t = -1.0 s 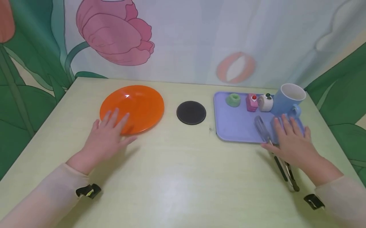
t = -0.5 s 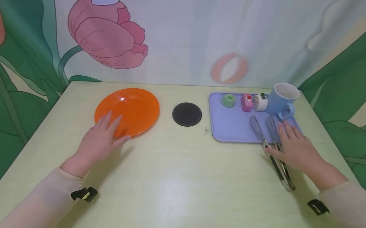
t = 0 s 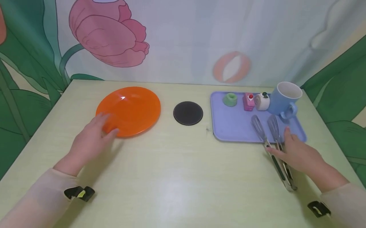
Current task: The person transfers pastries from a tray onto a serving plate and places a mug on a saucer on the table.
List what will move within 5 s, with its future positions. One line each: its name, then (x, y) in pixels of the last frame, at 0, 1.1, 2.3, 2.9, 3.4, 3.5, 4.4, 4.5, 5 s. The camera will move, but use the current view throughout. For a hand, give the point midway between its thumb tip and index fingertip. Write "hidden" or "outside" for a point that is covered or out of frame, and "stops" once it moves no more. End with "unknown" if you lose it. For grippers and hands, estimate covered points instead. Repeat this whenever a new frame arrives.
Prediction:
metal tongs with gray tips: (274, 153) (274, 153) (275, 153) (275, 151) (277, 149) (277, 149) (281, 145) (281, 145) (281, 141)
left hand: (120, 121) (106, 121) (111, 122) stops
right hand: (270, 136) (266, 141) (267, 141) (267, 141) (268, 145) (268, 145) (272, 140) stops

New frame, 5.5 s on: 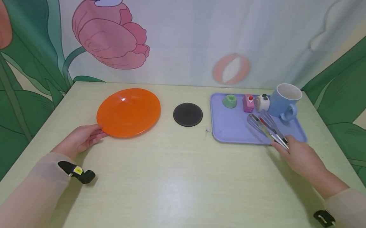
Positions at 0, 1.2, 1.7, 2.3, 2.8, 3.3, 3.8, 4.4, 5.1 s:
metal tongs with gray tips: (280, 141) (273, 134) (271, 132) (269, 130) (267, 128) (263, 126) (260, 125) (258, 124) (256, 124)
right hand: (271, 138) (266, 134) (263, 131) (261, 130) (258, 129) (255, 127) (252, 125) (250, 125) (249, 124)

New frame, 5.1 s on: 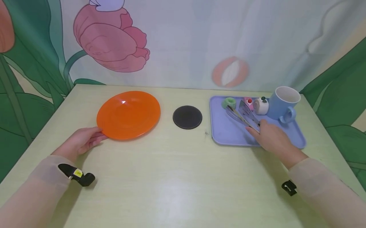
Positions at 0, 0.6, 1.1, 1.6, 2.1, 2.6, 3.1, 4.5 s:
metal tongs with gray tips: (255, 126) (254, 126) (253, 126) (253, 124) (252, 124) (252, 123) (251, 122) (247, 119)
right hand: (248, 126) (248, 125) (246, 125) (246, 125) (246, 123) (245, 123) (244, 122) (242, 117)

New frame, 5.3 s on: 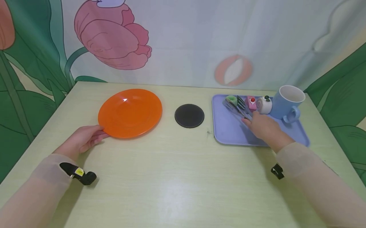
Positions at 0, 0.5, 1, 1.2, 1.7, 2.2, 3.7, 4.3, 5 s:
green round pastry: (232, 101) (232, 101) (232, 102) (233, 102) (234, 103) (234, 103) (228, 101) (225, 102) (219, 102)

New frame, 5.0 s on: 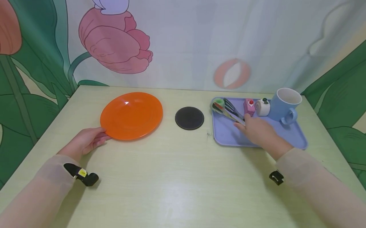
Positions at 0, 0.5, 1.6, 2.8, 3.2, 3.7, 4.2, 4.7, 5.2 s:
metal tongs with gray tips: (242, 121) (239, 121) (231, 121) (224, 121) (221, 120) (217, 120) (214, 121) (211, 121) (206, 121)
green round pastry: (218, 104) (214, 104) (205, 104) (198, 104) (195, 104) (191, 104) (187, 104) (184, 104) (180, 105)
right hand: (236, 121) (232, 123) (225, 122) (220, 123) (216, 122) (213, 122) (210, 123) (207, 123) (204, 124)

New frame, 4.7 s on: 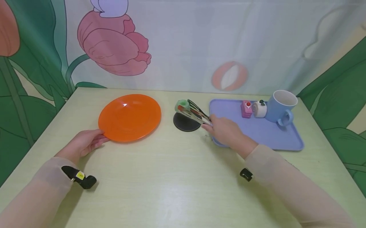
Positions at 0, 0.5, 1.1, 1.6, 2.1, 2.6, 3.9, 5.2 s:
metal tongs with gray tips: (209, 122) (204, 122) (201, 123) (198, 123) (195, 124) (192, 124) (185, 125) (177, 126)
green round pastry: (182, 106) (179, 106) (174, 107) (171, 107) (168, 108) (165, 110) (158, 111) (150, 113)
right hand: (205, 125) (202, 125) (198, 125) (195, 124) (193, 125) (191, 126) (186, 127) (178, 128)

